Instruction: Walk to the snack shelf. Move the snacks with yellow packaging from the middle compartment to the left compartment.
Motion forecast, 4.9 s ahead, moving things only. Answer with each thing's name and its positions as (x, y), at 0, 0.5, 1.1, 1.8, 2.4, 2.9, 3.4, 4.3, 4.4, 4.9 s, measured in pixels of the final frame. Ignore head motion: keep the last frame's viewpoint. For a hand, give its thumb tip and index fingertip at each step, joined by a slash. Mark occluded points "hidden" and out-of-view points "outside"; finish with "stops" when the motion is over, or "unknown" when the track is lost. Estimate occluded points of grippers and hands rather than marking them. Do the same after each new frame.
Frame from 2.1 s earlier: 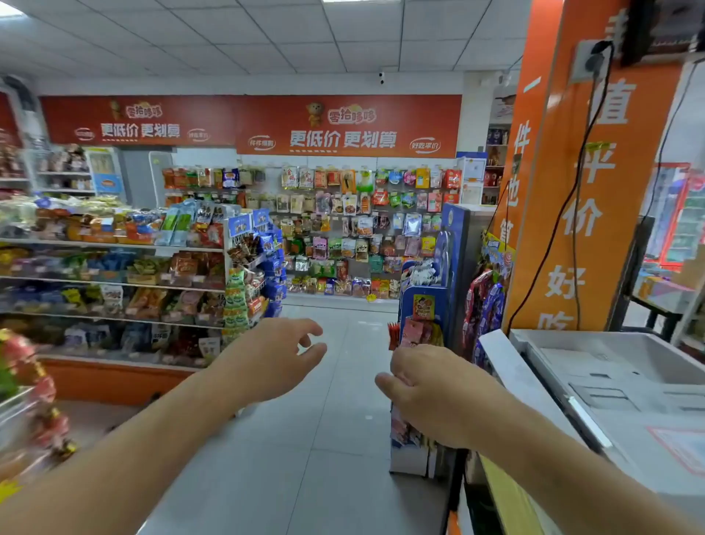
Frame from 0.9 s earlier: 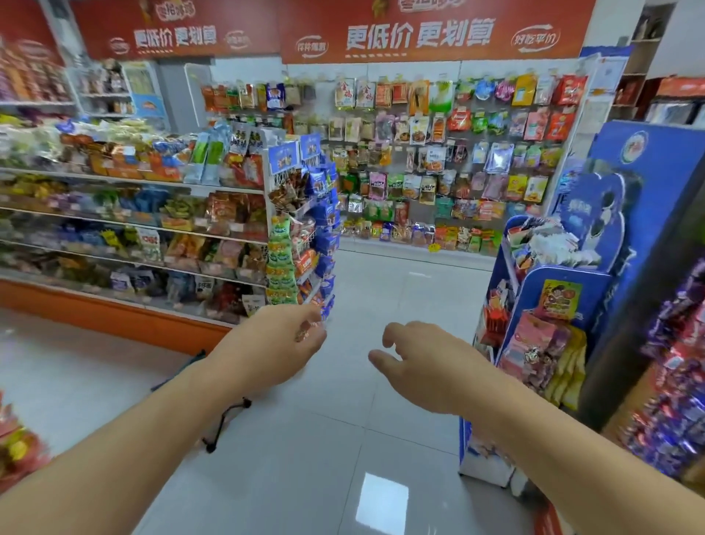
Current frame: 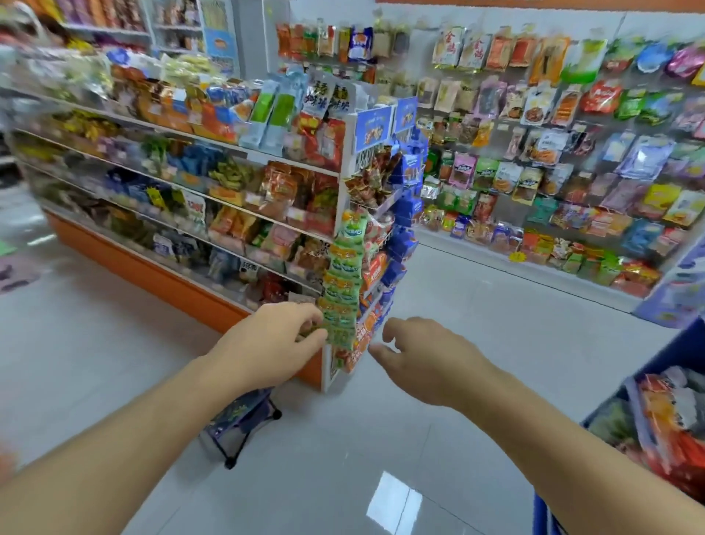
left hand: (329, 327)/(327, 319) (209, 286)/(208, 291) (57, 327)/(53, 334) outside outside outside (45, 469)/(40, 471) (4, 487)/outside (6, 484)/outside (6, 486)/outside
right hand: (369, 339)/(386, 342) (237, 283)/(255, 288) (83, 301)/(104, 303) outside outside outside (44, 453)/(40, 456) outside outside outside

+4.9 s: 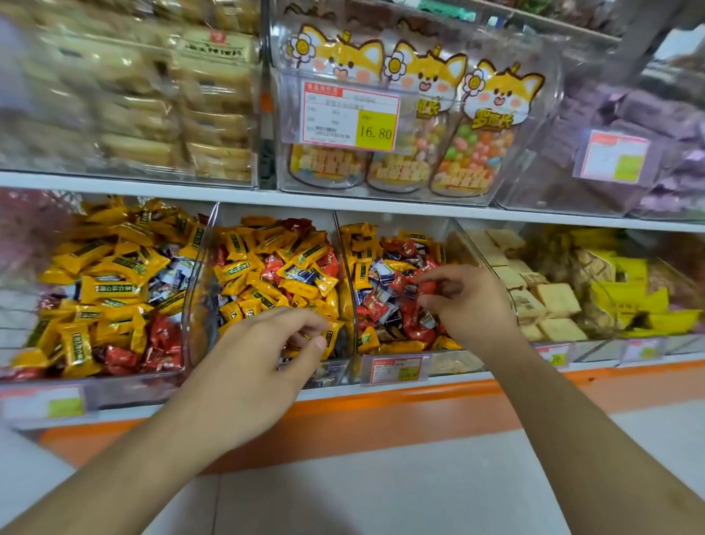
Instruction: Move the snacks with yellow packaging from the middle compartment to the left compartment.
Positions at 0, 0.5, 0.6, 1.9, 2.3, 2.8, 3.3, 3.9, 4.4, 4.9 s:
red wrapped candy: (426, 287) (420, 266) (408, 259) (130, 294) hidden hidden hidden hidden hidden hidden
red wrapped candy: hidden hidden hidden hidden hidden (370, 310) (351, 281) (108, 287) hidden hidden
left hand: (323, 339)/(333, 327) (314, 331)/(328, 324) (321, 324)/(331, 315) (56, 299)/(97, 282) (212, 301)/(239, 280) (304, 322)/(324, 303) (308, 319)/(316, 288) (114, 291)/(98, 286) (194, 295)/(209, 258) (310, 320)/(324, 298)
right hand: (421, 295)/(417, 279) (408, 276)/(412, 256) (397, 268)/(401, 248) (125, 296)/(126, 243) (330, 286)/(318, 255) (355, 319)/(352, 302) (366, 277)/(361, 274) (209, 311)/(198, 277) (306, 302)/(291, 269) (393, 289)/(395, 272)

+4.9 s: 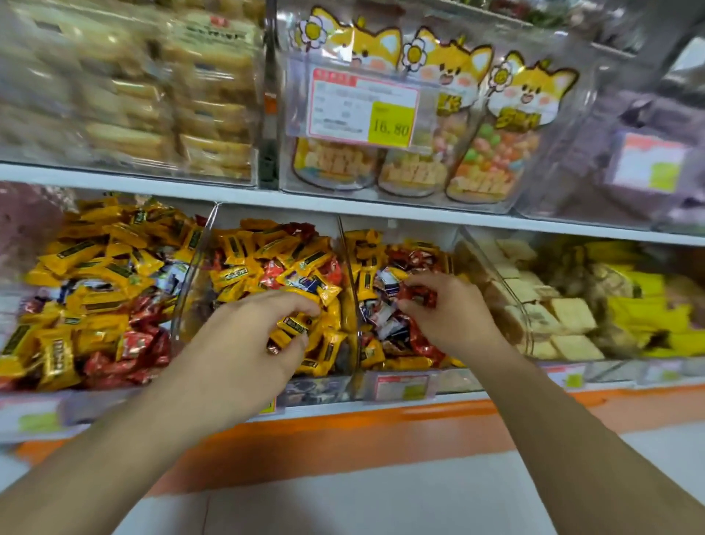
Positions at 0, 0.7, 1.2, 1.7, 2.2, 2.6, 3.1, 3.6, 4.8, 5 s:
red wrapped candy: (420, 296) (361, 307) (109, 293) hidden hidden hidden hidden hidden hidden hidden
red wrapped candy: hidden hidden hidden hidden hidden (427, 327) (304, 323) hidden hidden hidden
red wrapped candy: hidden hidden hidden hidden hidden hidden hidden hidden (227, 324) (114, 277)
left hand: (310, 333)/(326, 309) (300, 336)/(304, 308) (128, 298)/(124, 278) (298, 337)/(313, 307) (327, 359)/(340, 335) (320, 355)/(332, 336) (310, 337)/(318, 307) (149, 302)/(131, 250) (237, 331)/(234, 319) (131, 280)/(129, 252)
right hand: (400, 299)/(402, 281) (372, 295)/(375, 278) (284, 306)/(275, 300) (448, 322)/(426, 306) (413, 340)/(401, 309) (422, 329)/(411, 321) (320, 326)/(322, 315) (403, 294)/(387, 287) (283, 319)/(276, 308) (309, 305)/(303, 300)

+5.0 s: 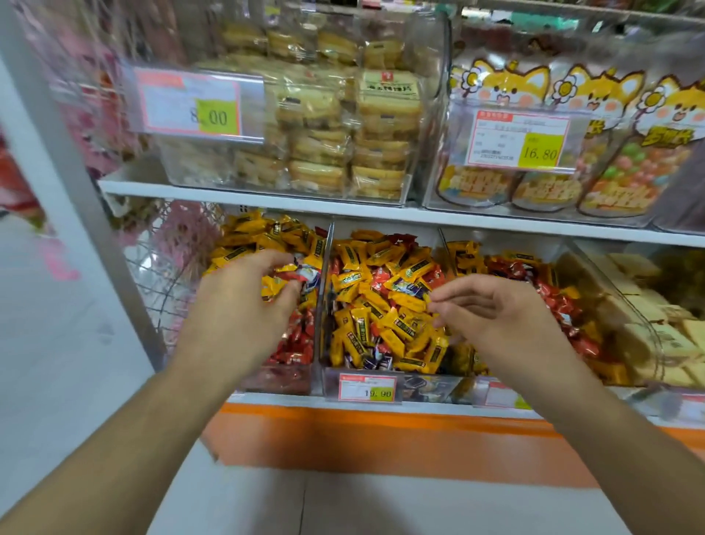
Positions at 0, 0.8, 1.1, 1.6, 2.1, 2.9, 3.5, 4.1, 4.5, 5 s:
red wrapped candy: hidden (536, 347) (548, 345) (419, 333) hidden hidden hidden hidden hidden hidden
red wrapped candy: hidden hidden hidden hidden hidden (537, 331) (476, 326) (444, 330) (429, 327) (355, 290)
red wrapped candy: hidden hidden hidden hidden hidden hidden hidden hidden (533, 323) (373, 312)
left hand: (302, 279)/(297, 257) (436, 356)/(442, 330) (435, 358)/(442, 336) (432, 343)/(429, 331) (321, 295)/(320, 258) (406, 347)/(427, 327) (439, 350)/(442, 323) (438, 349)/(438, 333) (424, 344)/(425, 321) (359, 303)/(350, 290)
right hand: (438, 307)/(433, 303) (548, 368)/(530, 354) (576, 348)/(554, 342) (437, 349)/(429, 324) (487, 310)/(472, 294) (536, 334)/(532, 328) (474, 340)/(487, 320) (532, 325)/(518, 311) (554, 333)/(543, 336) (373, 312)/(370, 305)

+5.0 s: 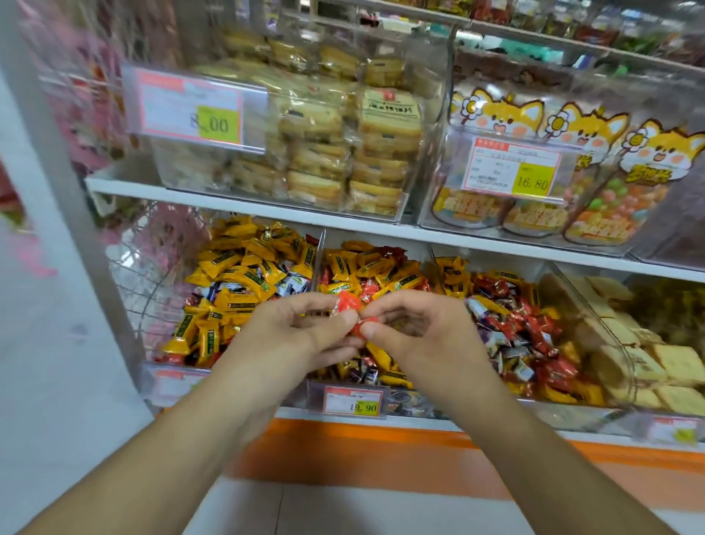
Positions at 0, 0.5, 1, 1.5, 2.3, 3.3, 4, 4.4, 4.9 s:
red wrapped candy: hidden hidden (543, 322) (536, 322) (478, 297) (359, 318) hidden hidden hidden
left hand: (352, 317)/(342, 303) (276, 309)/(271, 273) (413, 351)/(423, 332) (412, 357)/(427, 340) (410, 355)/(419, 334) (359, 313)/(347, 302) (259, 286)/(270, 283) (415, 341)/(429, 316) (465, 362)/(483, 336)
right hand: (365, 327)/(362, 320) (391, 323)/(383, 311) (523, 325)/(530, 301) (531, 327)/(522, 315) (474, 314)/(460, 292) (342, 340)/(339, 316) (336, 282)/(322, 281) (534, 339)/(502, 316) (553, 373)/(543, 354)

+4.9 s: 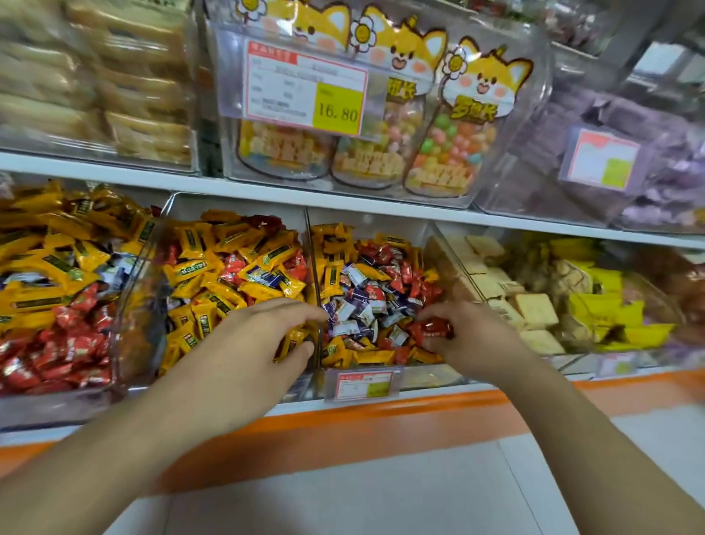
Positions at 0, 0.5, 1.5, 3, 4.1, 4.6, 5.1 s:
red wrapped candy: (432, 329) (431, 313) outside hidden hidden hidden hidden
red wrapped candy: hidden hidden hidden (410, 283) (163, 274) hidden hidden
left hand: (315, 338)/(336, 307) (305, 339)/(327, 308) outside (317, 340)/(337, 292) (164, 286)/(167, 263) (6, 256)/(32, 222) (243, 317)/(266, 273)
right hand: (422, 335)/(415, 316) (423, 319)/(421, 306) (58, 291)/(49, 256) (404, 290)/(401, 280) (199, 295)/(200, 276) (67, 273)/(62, 238) (372, 274)/(355, 263)

